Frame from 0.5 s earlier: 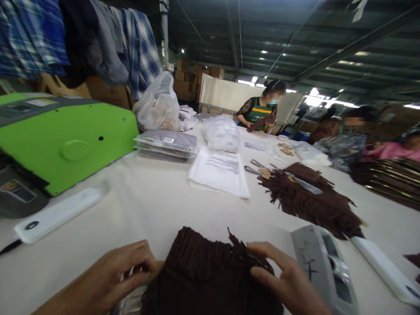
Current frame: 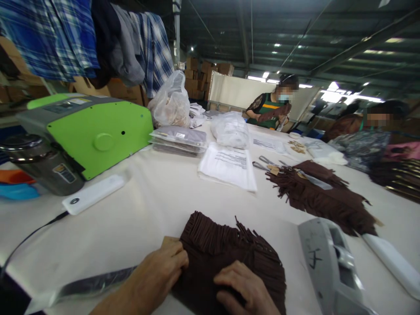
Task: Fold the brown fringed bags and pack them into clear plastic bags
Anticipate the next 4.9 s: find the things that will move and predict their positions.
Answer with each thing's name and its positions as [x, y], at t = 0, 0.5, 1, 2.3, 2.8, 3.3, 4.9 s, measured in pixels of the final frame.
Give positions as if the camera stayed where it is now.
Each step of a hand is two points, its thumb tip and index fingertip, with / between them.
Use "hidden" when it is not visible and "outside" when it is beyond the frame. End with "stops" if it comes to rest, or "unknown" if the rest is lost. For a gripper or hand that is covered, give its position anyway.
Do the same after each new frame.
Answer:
brown fringed bag: [220, 262] [228, 269] [230, 270] [236, 255] [234, 273] [234, 275] [228, 283]
left hand: [175, 271]/[183, 278] [167, 271]/[180, 267] [178, 266]/[191, 266] [239, 269]/[252, 272] [218, 257]/[244, 239] [229, 250]/[237, 249] [206, 242]/[215, 228]
right hand: [219, 293]/[214, 285] [201, 308]/[195, 295] [196, 260]/[197, 267] [254, 280]/[248, 254] [255, 286]/[250, 260] [265, 298]/[258, 292] [293, 283]/[278, 263]

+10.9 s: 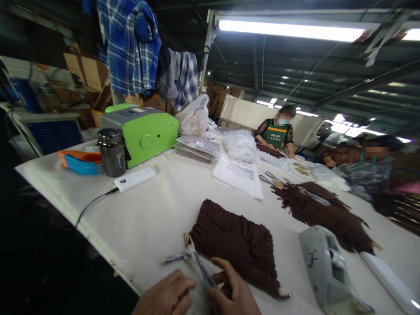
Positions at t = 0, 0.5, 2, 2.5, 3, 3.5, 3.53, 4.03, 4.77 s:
brown fringed bag: [233, 245] [235, 240] [241, 233] stops
right hand: [207, 290]/[208, 263] [224, 284]/[214, 276] [214, 253]/[216, 241] [216, 247]/[219, 244] [215, 241]/[212, 238] [222, 228]/[222, 227] [221, 228]/[222, 227] [224, 224]/[226, 226] [225, 223]/[226, 227]

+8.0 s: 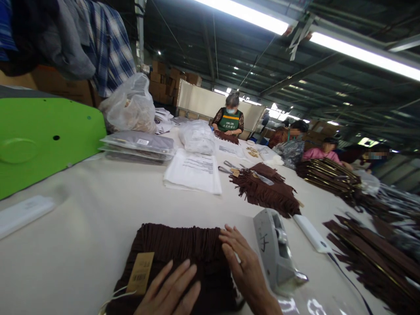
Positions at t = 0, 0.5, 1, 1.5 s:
right hand: [224, 247]/[217, 239] [208, 245]/[200, 235] [207, 246]/[200, 236] [205, 249]/[198, 240]

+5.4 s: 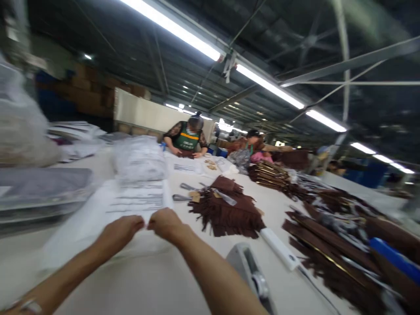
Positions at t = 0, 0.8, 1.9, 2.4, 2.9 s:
clear plastic bag with printed text: [121, 217] [119, 221] [112, 221] [115, 229] [122, 232]
left hand: [144, 225]/[144, 232] [139, 228]/[131, 232] unknown
right hand: [145, 232]/[148, 229] [149, 227]/[150, 227] [143, 225]/[141, 221] [185, 228]/[181, 226] [184, 225]/[193, 226]

